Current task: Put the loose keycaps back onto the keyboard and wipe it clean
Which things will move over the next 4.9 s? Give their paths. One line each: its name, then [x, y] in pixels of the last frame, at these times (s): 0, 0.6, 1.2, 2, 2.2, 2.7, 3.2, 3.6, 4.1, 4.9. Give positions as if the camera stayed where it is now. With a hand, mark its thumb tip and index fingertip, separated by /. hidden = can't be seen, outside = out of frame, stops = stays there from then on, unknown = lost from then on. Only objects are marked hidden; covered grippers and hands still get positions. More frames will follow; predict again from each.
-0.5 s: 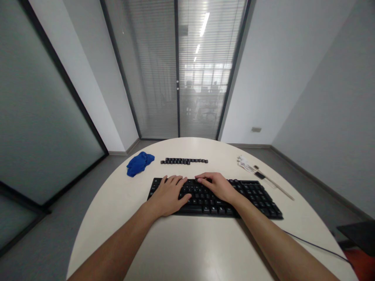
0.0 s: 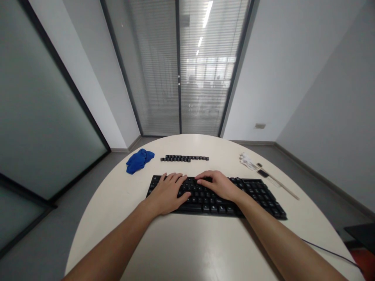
black keycap: [189, 161] [189, 161] [189, 161] [189, 161] [189, 161] [189, 161] [189, 161] [189, 161] [190, 166] [192, 175]
left hand: [189, 193]/[188, 177] [190, 193]/[188, 178] [190, 193]/[188, 178] [190, 193]/[188, 177] [190, 193]/[188, 177] [189, 193]/[188, 178] [189, 193]/[188, 178] [187, 179]/[187, 175] [189, 162]/[192, 160] [191, 176]/[194, 173]
right hand: [197, 181]/[194, 180] [197, 184]/[195, 182] [198, 184]/[200, 184] [200, 186]/[199, 187] [199, 186]/[198, 188] [191, 205]/[196, 192] [192, 214]/[195, 190] [193, 215]/[198, 193] stops

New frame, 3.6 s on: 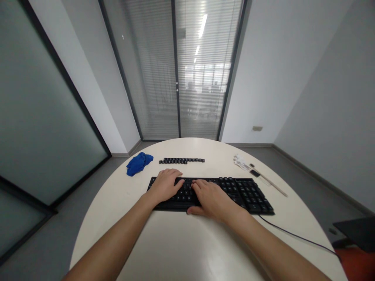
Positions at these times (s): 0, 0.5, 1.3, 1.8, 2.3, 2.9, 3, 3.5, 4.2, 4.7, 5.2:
black keycap: [186, 163] [186, 167] [188, 176] [188, 181] [189, 182] [189, 183] [189, 183] [188, 184] hidden hidden hidden
left hand: [183, 179]/[183, 175] [186, 163]/[188, 161] [187, 176]/[189, 173] [186, 183]/[190, 181] [187, 183]/[192, 182] [187, 184]/[190, 183] [187, 184]/[190, 184] [185, 189]/[192, 186] [190, 193]/[193, 188] [171, 174]/[166, 169] [175, 179]/[169, 171]
right hand: [188, 212]/[192, 191] [188, 212]/[194, 191] [190, 212]/[193, 189] [194, 191]/[193, 188] [195, 190]/[193, 187] [195, 189]/[193, 187] [195, 189]/[193, 187] [194, 189]/[188, 184] stops

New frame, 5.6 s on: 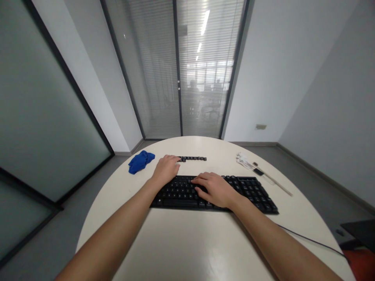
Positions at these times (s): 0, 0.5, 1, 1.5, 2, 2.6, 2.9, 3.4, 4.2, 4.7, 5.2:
black keycap: [184, 161] [185, 161] [185, 165] [184, 178] [184, 179] [185, 181] [185, 181] [186, 181] [185, 180] hidden hidden
left hand: [178, 165]/[180, 160] [185, 162]/[187, 162] [184, 165]/[187, 167] [182, 179]/[186, 177] [182, 181]/[186, 179] [183, 181]/[188, 180] [183, 181]/[188, 179] [183, 181]/[188, 179] [182, 178]/[187, 178] [180, 185]/[186, 180] [182, 182]/[187, 181]
right hand: [196, 188]/[191, 183] [196, 189]/[191, 184] [196, 188]/[191, 183] [196, 188]/[191, 183] [196, 188]/[190, 183] [196, 187]/[190, 183] [196, 188]/[190, 183] [196, 189]/[188, 183] [194, 189]/[187, 184] [186, 201]/[183, 185] [187, 201]/[183, 185]

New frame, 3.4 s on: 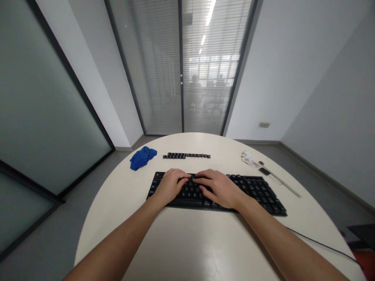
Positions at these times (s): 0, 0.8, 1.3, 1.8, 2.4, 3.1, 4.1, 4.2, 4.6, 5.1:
black keycap: [185, 158] [185, 158] [185, 158] [185, 158] [185, 158] [187, 163] [185, 178] stops
left hand: [187, 179]/[192, 177] [187, 176]/[191, 176] [185, 183]/[191, 178] [186, 180]/[191, 179] [182, 158]/[185, 153] [186, 164]/[190, 164] [182, 179]/[186, 177] [182, 179]/[187, 177] [182, 179]/[187, 178] [180, 181]/[186, 178]
right hand: [201, 187]/[193, 182] [199, 188]/[191, 182] [191, 200]/[187, 183] [192, 200]/[187, 183] [193, 199]/[188, 185] [192, 200]/[188, 184] [193, 196]/[187, 183] [193, 196]/[187, 183] [193, 197]/[184, 183] [191, 200]/[183, 185]

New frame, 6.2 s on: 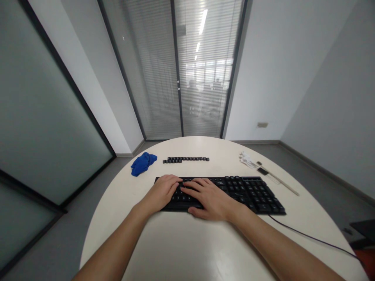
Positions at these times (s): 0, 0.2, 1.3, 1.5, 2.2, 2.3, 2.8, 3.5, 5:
black keycap: [180, 162] [180, 162] [180, 162] [180, 162] [183, 163] [184, 167] [178, 180] [180, 182] [182, 182]
left hand: [178, 183]/[184, 182] [176, 182]/[180, 176] [176, 168]/[178, 164] [180, 164]/[182, 160] [182, 165]/[184, 166] [183, 166]/[185, 168] [177, 181]/[180, 180] [179, 183]/[182, 181] [179, 183]/[183, 182]
right hand: [189, 212]/[180, 190] [189, 213]/[180, 190] [189, 216]/[181, 190] [192, 218]/[183, 191] stops

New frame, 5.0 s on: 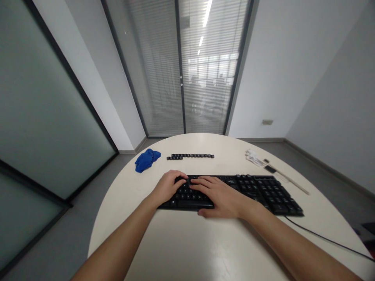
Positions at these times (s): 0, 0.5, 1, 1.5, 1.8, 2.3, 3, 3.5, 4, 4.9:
black keycap: [182, 158] [182, 158] [182, 158] [182, 158] [182, 158] [182, 158] [182, 158] [185, 160] [183, 174] [183, 180]
left hand: [184, 180]/[188, 179] [186, 181]/[189, 182] [186, 181]/[189, 181] [182, 185]/[189, 179] [182, 187]/[190, 180] [183, 178]/[187, 176] [179, 159]/[181, 159] [184, 161]/[185, 163] [180, 175]/[183, 172] [181, 180]/[185, 180]

